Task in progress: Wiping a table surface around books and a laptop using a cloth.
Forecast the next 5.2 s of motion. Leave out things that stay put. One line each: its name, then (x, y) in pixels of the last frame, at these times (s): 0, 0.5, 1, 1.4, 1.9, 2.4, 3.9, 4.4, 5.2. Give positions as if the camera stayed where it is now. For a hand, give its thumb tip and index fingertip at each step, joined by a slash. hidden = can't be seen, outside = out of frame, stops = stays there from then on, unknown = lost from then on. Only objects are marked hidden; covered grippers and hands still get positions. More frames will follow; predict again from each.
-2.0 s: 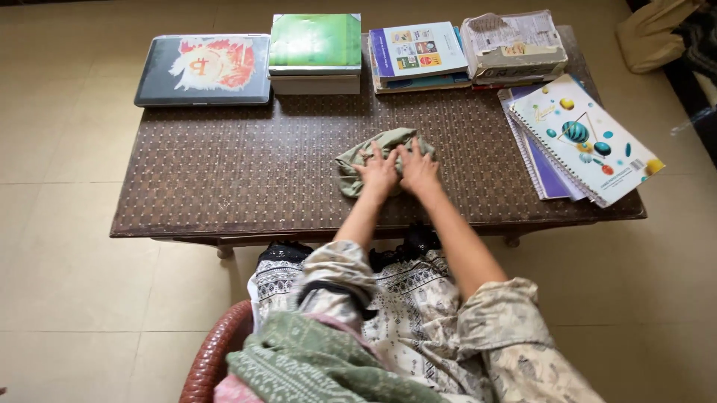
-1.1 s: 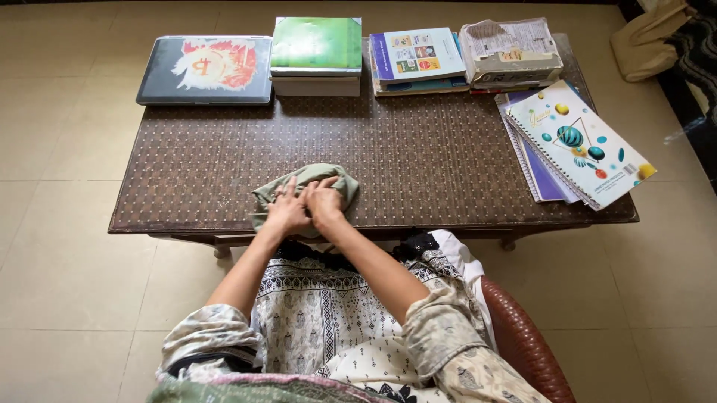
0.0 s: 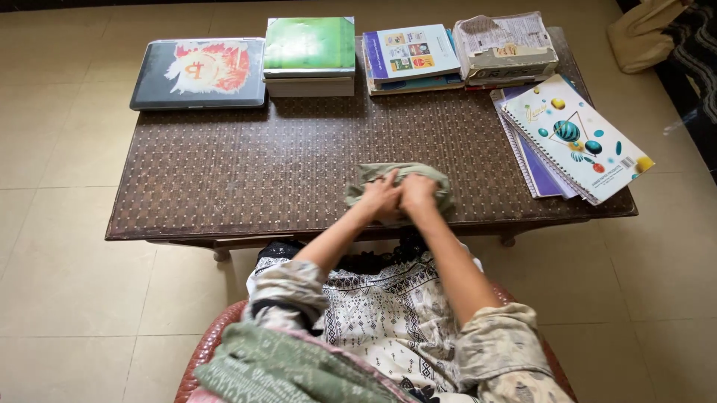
olive green cloth: (400, 189) (358, 192) (459, 192) (363, 174) (391, 180) (498, 204) (340, 166) (150, 234) (350, 184)
left hand: (398, 214)/(405, 183) (358, 214)/(364, 177) (463, 210)/(471, 183) (370, 191)/(365, 157) (402, 203)/(396, 165) (504, 216)/(510, 202) (346, 189)/(340, 153) (178, 233)/(133, 221) (363, 205)/(353, 172)
right hand: (407, 200)/(412, 192) (369, 206)/(374, 193) (470, 200)/(475, 187) (371, 164)/(376, 154) (400, 178)/(404, 172) (514, 203)/(522, 196) (368, 199)/(353, 161) (372, 217)/(367, 191) (380, 202)/(388, 181)

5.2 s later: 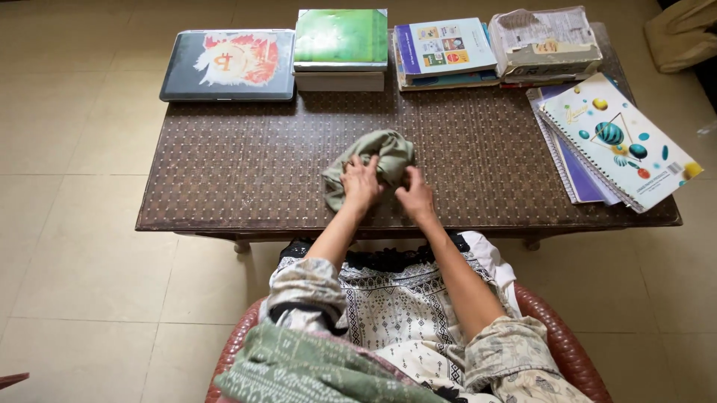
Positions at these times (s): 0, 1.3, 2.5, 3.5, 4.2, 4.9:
olive green cloth: (370, 168) (386, 166) (382, 156) (387, 117) (326, 188) (331, 153)
left hand: (381, 189)/(373, 156) (382, 186)/(377, 150) (356, 211)/(356, 190) (355, 210)/(351, 188) (328, 194)/(291, 178) (341, 187)/(314, 172)
right hand: (399, 187)/(408, 166) (384, 187)/(392, 154) (378, 181)/(395, 144) (397, 134)/(394, 119) (342, 205)/(323, 191) (346, 177)/(338, 151)

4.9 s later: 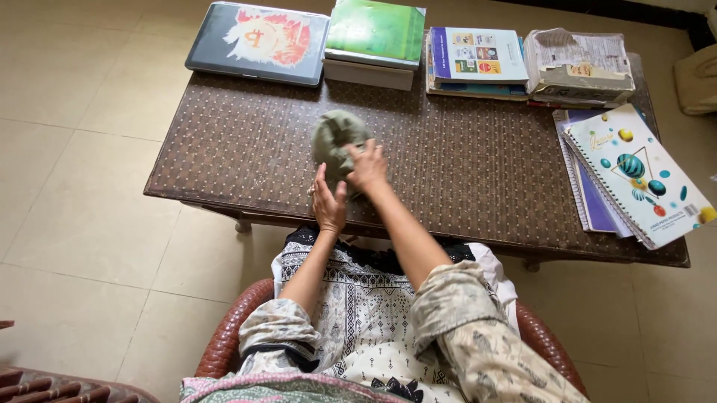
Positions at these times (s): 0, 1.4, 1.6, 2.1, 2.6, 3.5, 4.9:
olive green cloth: (341, 148) (318, 125) (261, 126) (255, 145) (385, 149) (392, 190) (376, 154)
left hand: (346, 183)/(322, 164) (320, 146)/(328, 120) (271, 124)/(245, 116) (269, 139)/(242, 144) (369, 173)/(390, 160) (374, 210)/(402, 199) (384, 179)/(377, 143)
right hand: (352, 174)/(348, 147) (373, 193)/(369, 190) (374, 195)/(370, 193) (374, 188)/(375, 183) (399, 187)/(411, 168) (399, 192)/(406, 169) (389, 156)/(384, 133)

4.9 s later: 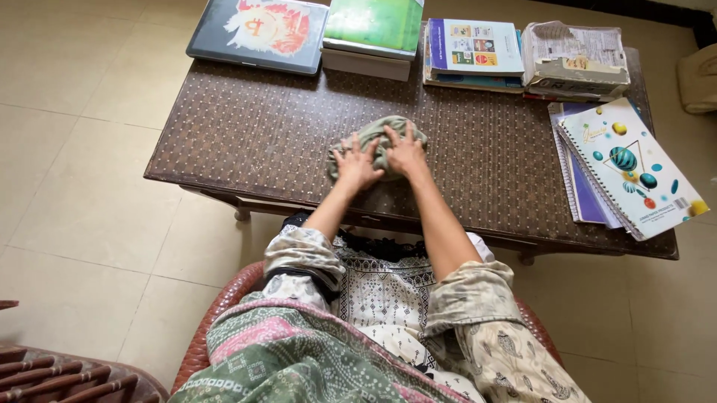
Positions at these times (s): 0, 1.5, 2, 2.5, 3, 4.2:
olive green cloth: (378, 148) (388, 187) (368, 158) (409, 178) (285, 157) (272, 137)
left hand: (385, 172)/(379, 136) (381, 211)/(383, 177) (351, 172)/(360, 142) (397, 197)/(419, 160) (293, 178)/(283, 148) (272, 130)/(262, 123)
right hand: (390, 149)/(386, 126) (386, 204)/(400, 171) (393, 181)/(388, 149) (430, 190)/(429, 175) (362, 205)/(364, 173) (383, 208)/(389, 180)

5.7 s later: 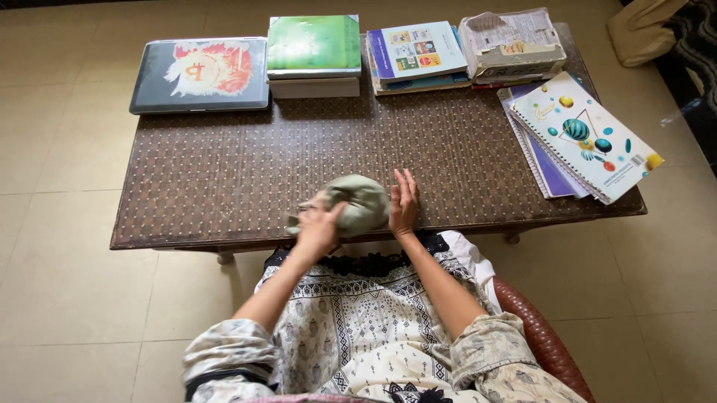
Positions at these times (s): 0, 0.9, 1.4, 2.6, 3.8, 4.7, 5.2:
olive green cloth: (347, 207) (281, 150) (378, 139) (386, 159) (309, 194) (325, 129) (408, 112)
left hand: (326, 218)/(345, 202) (290, 160)/(274, 142) (365, 149)/(371, 134) (387, 209)/(377, 179) (297, 188)/(269, 177) (309, 191)/(296, 175) (309, 191)/(294, 177)
right hand: (396, 184)/(398, 168) (397, 185)/(400, 170) (400, 181)/(411, 165) (369, 161)/(397, 149) (304, 199)/(297, 185) (335, 157)/(322, 137) (409, 141)/(413, 110)

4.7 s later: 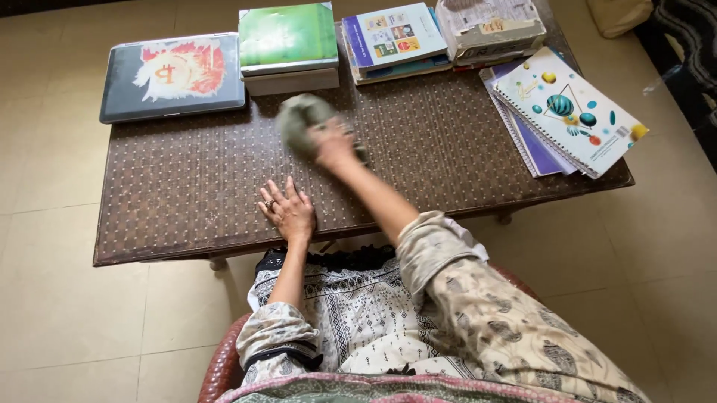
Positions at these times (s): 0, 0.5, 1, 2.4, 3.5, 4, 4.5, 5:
olive green cloth: (313, 127) (397, 104) (346, 112) (346, 138) (399, 147) (371, 178) (309, 204) (404, 125)
left hand: (300, 192)/(285, 177) (301, 193)/(284, 179) (299, 188)/(268, 176) (294, 189)/(265, 175) (296, 195)/(261, 184) (291, 198)/(261, 186) (295, 199)/(267, 185) (298, 198)/(275, 186)
right hand: (325, 155)/(310, 135) (399, 133)/(401, 101) (349, 136)/(366, 109) (368, 164)/(353, 146) (401, 179)/(400, 156) (392, 210)/(383, 189) (329, 233)/(316, 213) (390, 151)/(400, 128)

